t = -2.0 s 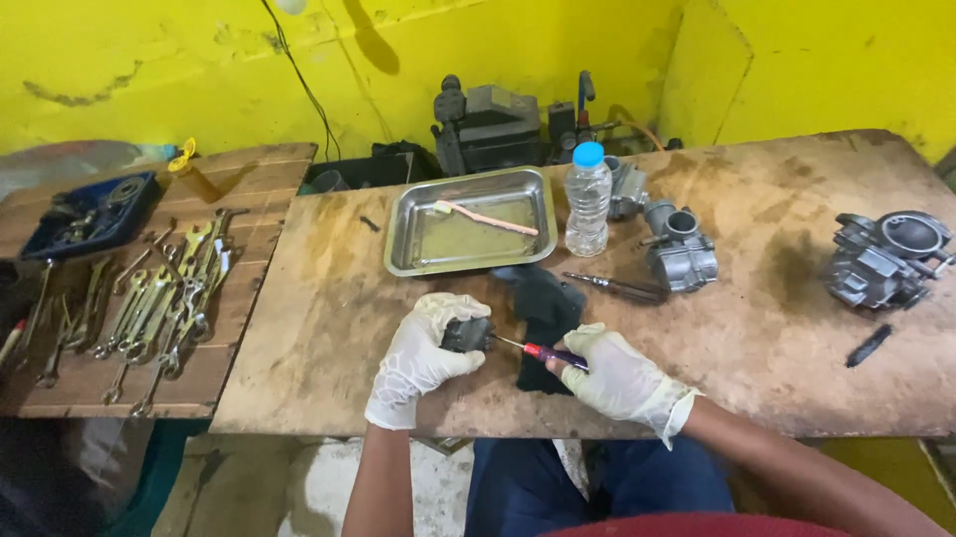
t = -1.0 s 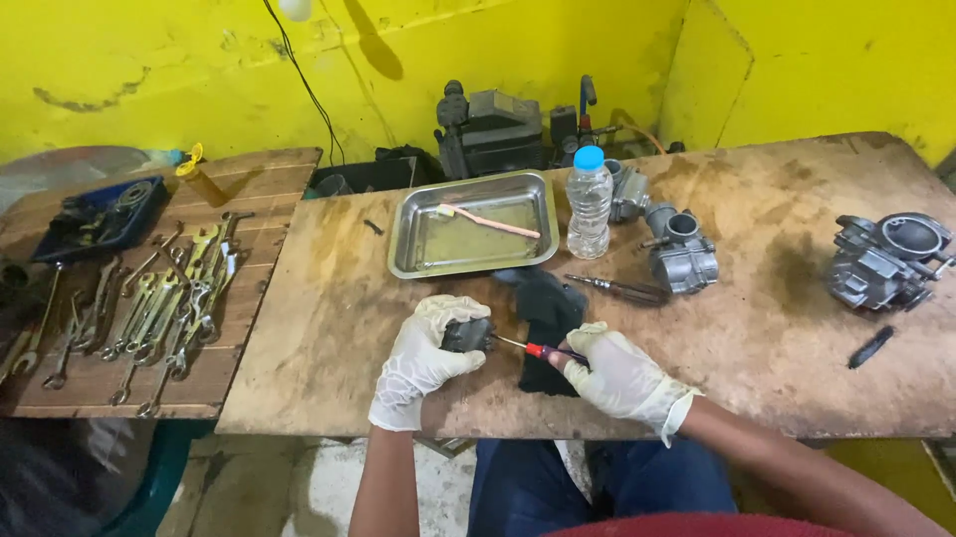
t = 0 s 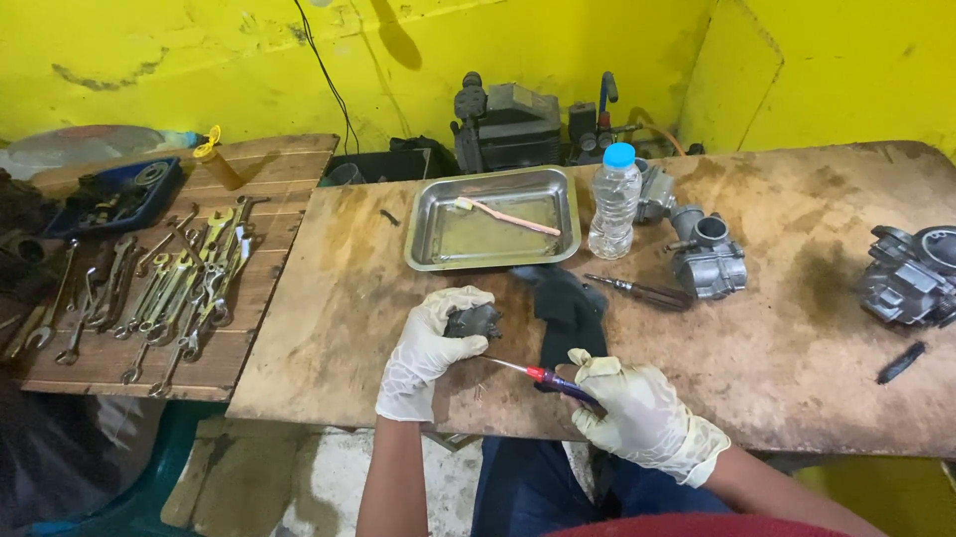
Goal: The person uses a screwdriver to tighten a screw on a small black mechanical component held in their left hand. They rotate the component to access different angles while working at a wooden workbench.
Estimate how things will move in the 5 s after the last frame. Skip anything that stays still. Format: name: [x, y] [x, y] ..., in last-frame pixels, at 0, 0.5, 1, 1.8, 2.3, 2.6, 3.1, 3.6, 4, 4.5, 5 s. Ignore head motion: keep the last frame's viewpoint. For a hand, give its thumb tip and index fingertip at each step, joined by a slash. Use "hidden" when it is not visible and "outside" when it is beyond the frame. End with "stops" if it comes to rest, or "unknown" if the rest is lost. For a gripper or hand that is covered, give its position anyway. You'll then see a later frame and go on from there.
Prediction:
right hand: [579, 403]/[559, 368] [576, 398]/[558, 365] [568, 408]/[567, 365] [560, 385]/[565, 378] [566, 395]/[569, 371] [573, 379]/[563, 368] [570, 391]/[569, 363] [566, 412]/[556, 385] [566, 399]/[568, 371] [595, 421]/[573, 391] [589, 423]/[571, 377]

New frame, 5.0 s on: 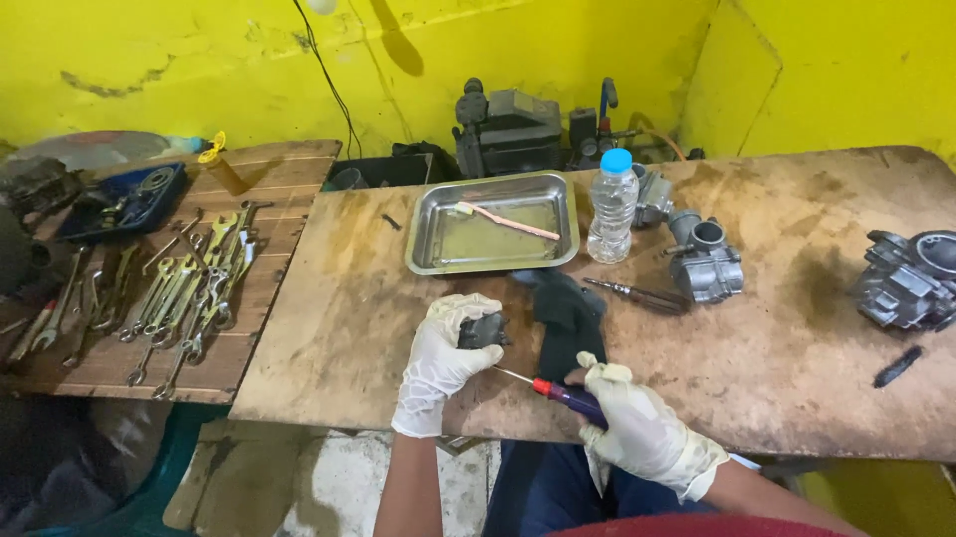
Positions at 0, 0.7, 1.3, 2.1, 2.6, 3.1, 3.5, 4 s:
right hand: [590, 426]/[572, 381] [574, 407]/[581, 384] [574, 403]/[579, 403] [557, 389]/[570, 368] [553, 393]/[568, 376] [584, 426]/[580, 394] [567, 401]/[562, 377] [571, 412]/[570, 404]

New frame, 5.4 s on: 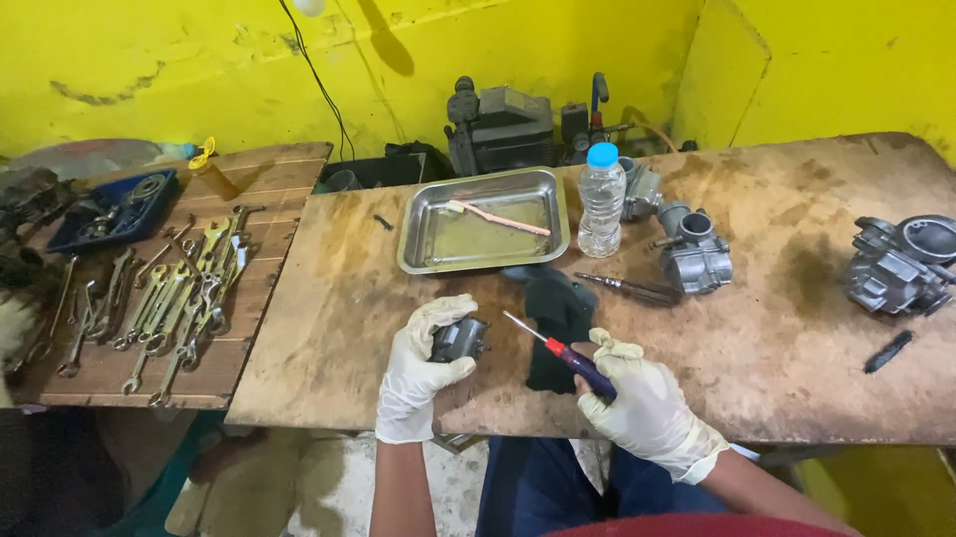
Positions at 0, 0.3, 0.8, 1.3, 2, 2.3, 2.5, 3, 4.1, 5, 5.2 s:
small dark metal carburetor: [459, 340] [459, 339] [469, 342] [461, 335] [460, 332] [458, 332] [458, 334] [477, 330] [460, 334] [486, 345] [486, 344]
red and purple handled screwdriver: [562, 352] [552, 353] [551, 363] [551, 366] [529, 396] [528, 393] [525, 386] [538, 391] [540, 361] [551, 399] [547, 395]
left hand: [479, 362]/[468, 312] [478, 364]/[457, 292] [489, 369]/[474, 303] [475, 355]/[460, 301] [476, 352]/[462, 301] [475, 353]/[460, 303] [476, 354]/[461, 304] [491, 355]/[489, 306] [475, 355]/[464, 300] [496, 373]/[497, 305] [501, 372]/[499, 306]
right hand: [584, 383]/[581, 355] [572, 382]/[566, 347] [570, 391]/[564, 356] [571, 393]/[564, 360] [554, 419]/[541, 388] [562, 423]/[538, 384] [530, 397]/[554, 361] [562, 411]/[542, 383] [562, 382]/[551, 353] [574, 423]/[566, 393] [568, 419]/[560, 390]

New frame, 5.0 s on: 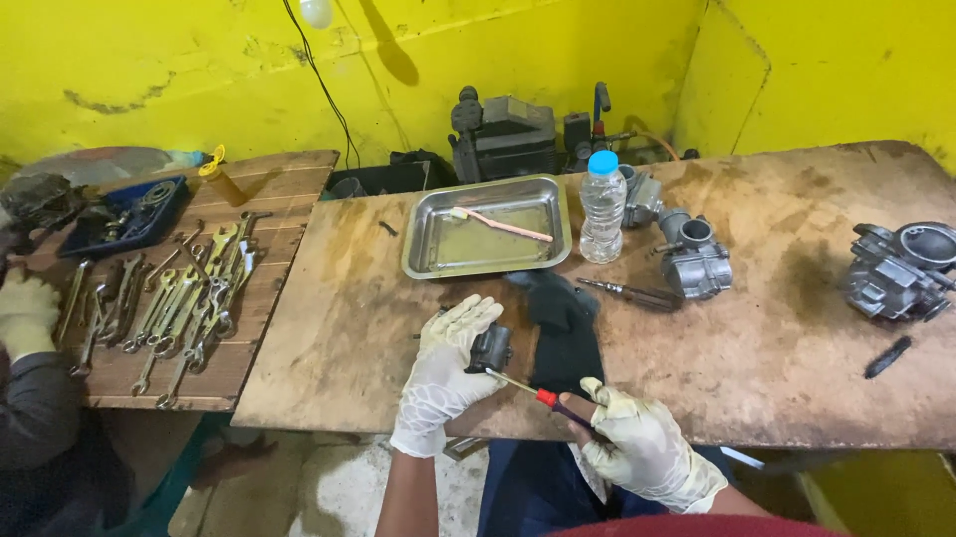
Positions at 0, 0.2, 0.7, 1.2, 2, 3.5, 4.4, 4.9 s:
red and purple handled screwdriver: [553, 401] [548, 398] [547, 393] [543, 391] [555, 378] [592, 356] [576, 375] [561, 386]
left hand: [498, 376]/[499, 309] [502, 375]/[500, 309] [500, 375]/[500, 310] [497, 379]/[502, 320] [505, 372]/[500, 317] [519, 359]/[490, 301] [524, 377]/[518, 340] [506, 370]/[499, 338]
right hand: [575, 425]/[567, 396] [569, 421]/[561, 392] [570, 404]/[550, 390] [587, 416]/[557, 384] [544, 394]/[582, 378] [589, 367]/[618, 362] [592, 397]/[596, 381] [588, 426]/[587, 382]

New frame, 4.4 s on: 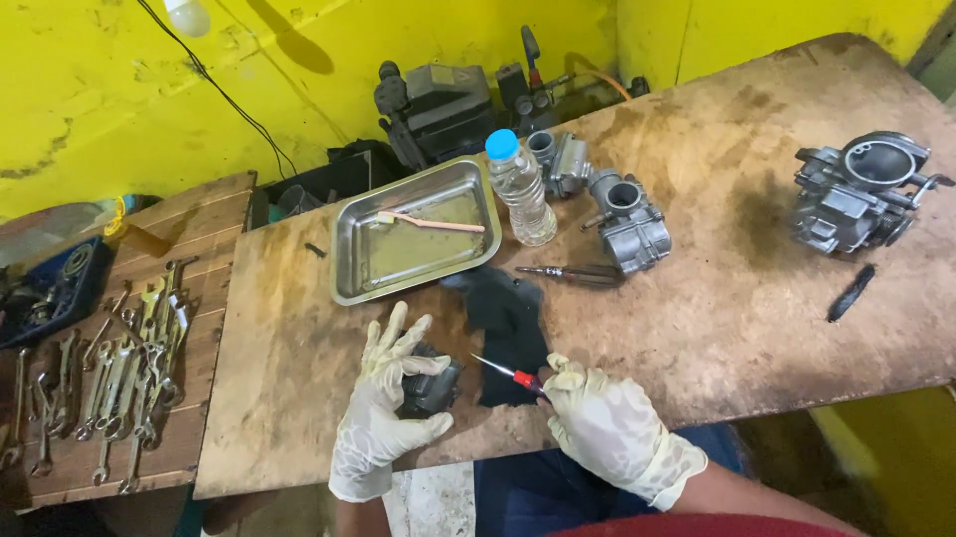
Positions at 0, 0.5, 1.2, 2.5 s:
small dark metal carburetor: [429, 386] [420, 381] [401, 375] [416, 386]
red and purple handled screwdriver: [529, 382] [518, 394] [499, 393] [504, 390]
left hand: [458, 414]/[446, 374] [440, 408]/[427, 374] [408, 397]/[393, 370] [433, 414]/[410, 355]
right hand: [548, 402]/[550, 384] [553, 429]/[543, 385] [527, 423]/[513, 381] [520, 410]/[521, 381]

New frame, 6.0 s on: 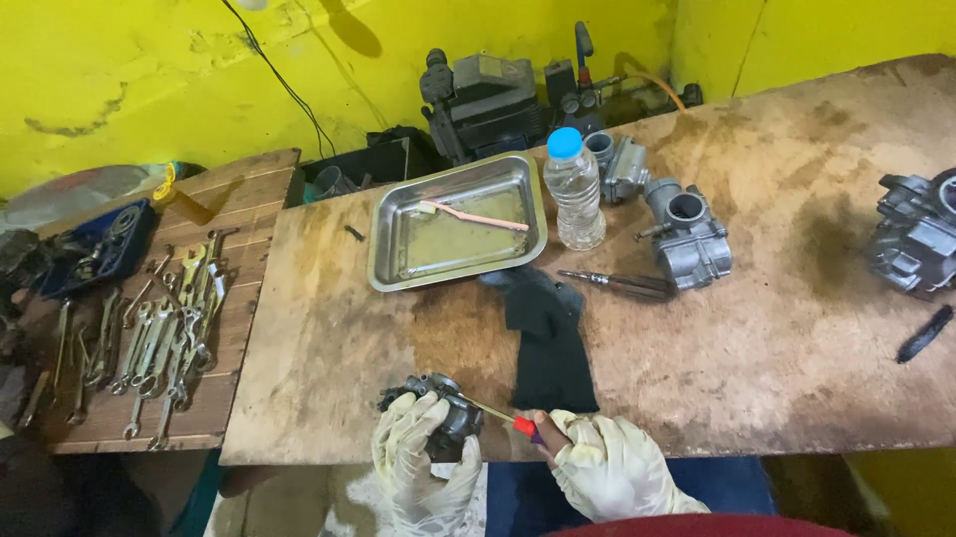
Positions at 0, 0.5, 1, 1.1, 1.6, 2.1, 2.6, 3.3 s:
right hand: [536, 440]/[534, 408] [540, 441]/[537, 407] [550, 447]/[549, 404] [557, 443]/[563, 411] [548, 432]/[559, 405] [554, 421]/[568, 416] [559, 434]/[567, 411] [549, 440]/[558, 409]

